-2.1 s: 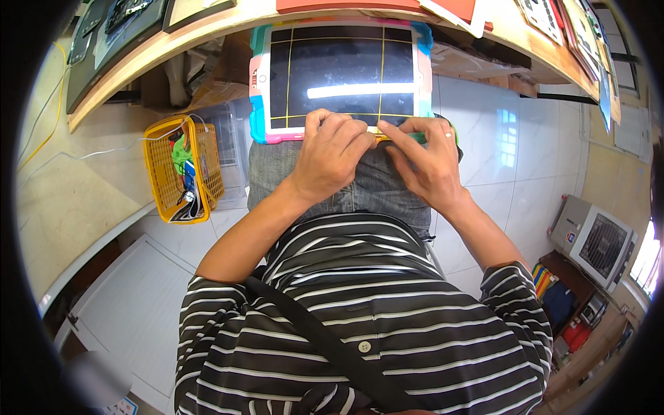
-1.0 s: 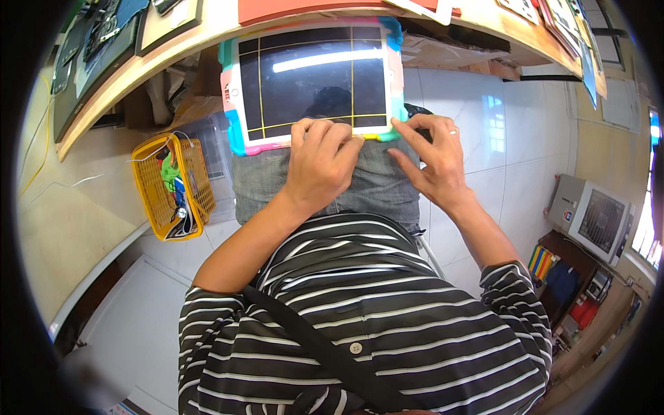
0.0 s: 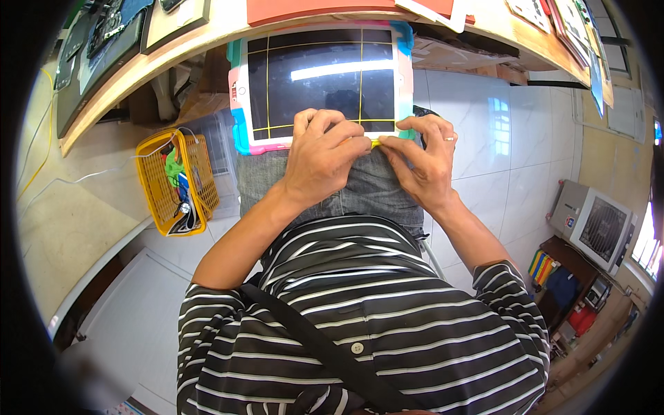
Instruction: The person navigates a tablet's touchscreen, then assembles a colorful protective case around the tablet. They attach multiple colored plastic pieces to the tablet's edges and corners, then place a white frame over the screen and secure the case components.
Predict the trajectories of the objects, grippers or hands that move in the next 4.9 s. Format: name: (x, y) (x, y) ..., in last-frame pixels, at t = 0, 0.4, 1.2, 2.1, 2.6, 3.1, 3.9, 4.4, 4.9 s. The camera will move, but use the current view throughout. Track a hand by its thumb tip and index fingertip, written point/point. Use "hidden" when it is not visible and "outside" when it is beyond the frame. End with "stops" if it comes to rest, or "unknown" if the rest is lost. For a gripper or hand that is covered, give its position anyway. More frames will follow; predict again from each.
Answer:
tablet in rainbow silicone case: (321, 85) (320, 84) (328, 88) (340, 125) (342, 124) (340, 124) (325, 140) (334, 142) (332, 135)
left hand: (361, 152)/(364, 146) (365, 141)/(363, 121) (230, 132)/(222, 113) (263, 167)/(245, 142) (260, 159)/(246, 143) (259, 133)/(231, 107) (239, 95)/(237, 103) (272, 108)/(247, 92) (368, 120)/(342, 63)
right hand: (388, 153)/(386, 138) (393, 140)/(419, 95) (385, 142)/(414, 85) (400, 110)/(422, 81) (379, 116)/(414, 81) (411, 96)/(413, 83) (444, 69)/(406, 76) (426, 76)/(411, 76) (423, 65)/(397, 63)

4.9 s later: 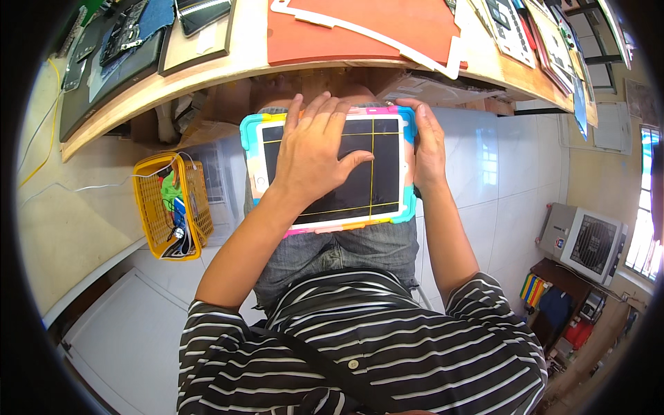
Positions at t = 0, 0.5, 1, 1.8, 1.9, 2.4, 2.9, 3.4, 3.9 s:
white plastic case frame: (373, 31) (373, 31) (373, 31) (373, 31) (373, 31) (373, 31) outside (326, 183) (331, 158)
left hand: (369, 158)/(347, 103) (355, 174)/(339, 105) (360, 211)/(351, 133) (301, 231)/(286, 163) (300, 229)/(284, 169) (291, 209)/(254, 136) (189, 149)/(167, 104) (257, 190)/(258, 174) (256, 180)/(253, 173)
right hand: (421, 106)/(397, 104) (442, 119)/(436, 102) (410, 153)/(407, 102) (397, 231)/(412, 158) (393, 221)/(413, 158) (443, 90)/(452, 63) unknown

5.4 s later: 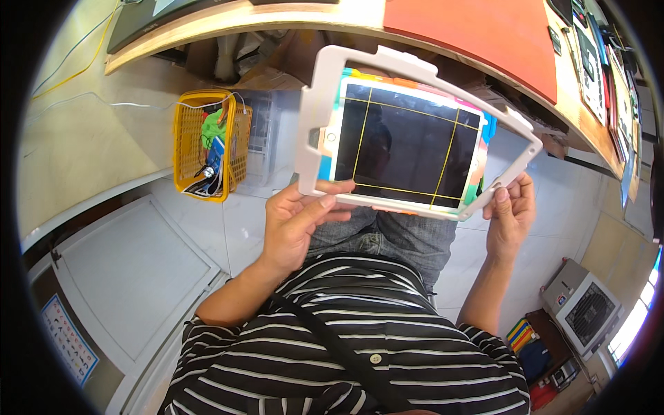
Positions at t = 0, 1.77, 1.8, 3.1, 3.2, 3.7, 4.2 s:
tablet in rainbow silicone case: (406, 145) (447, 134) (447, 133) (436, 124) (438, 122) (528, 90) (484, 99)
white plastic case frame: (413, 135) (448, 161) (451, 158) (366, 119) (363, 115) (508, 103) (485, 121)
left hand: (326, 195)/(340, 185) (368, 131)/(351, 89) (367, 134)/(351, 89) (502, 165)/(516, 135) (502, 162)/(512, 133) (464, 38)/outside (473, 107)/(462, 56)
right hand: (499, 188)/(504, 167) (531, 161)/(539, 138) (529, 165)/(542, 138) (514, 171)/(520, 137) (514, 163)/(516, 137) (565, 130)/(583, 100) (514, 131)/(531, 92)

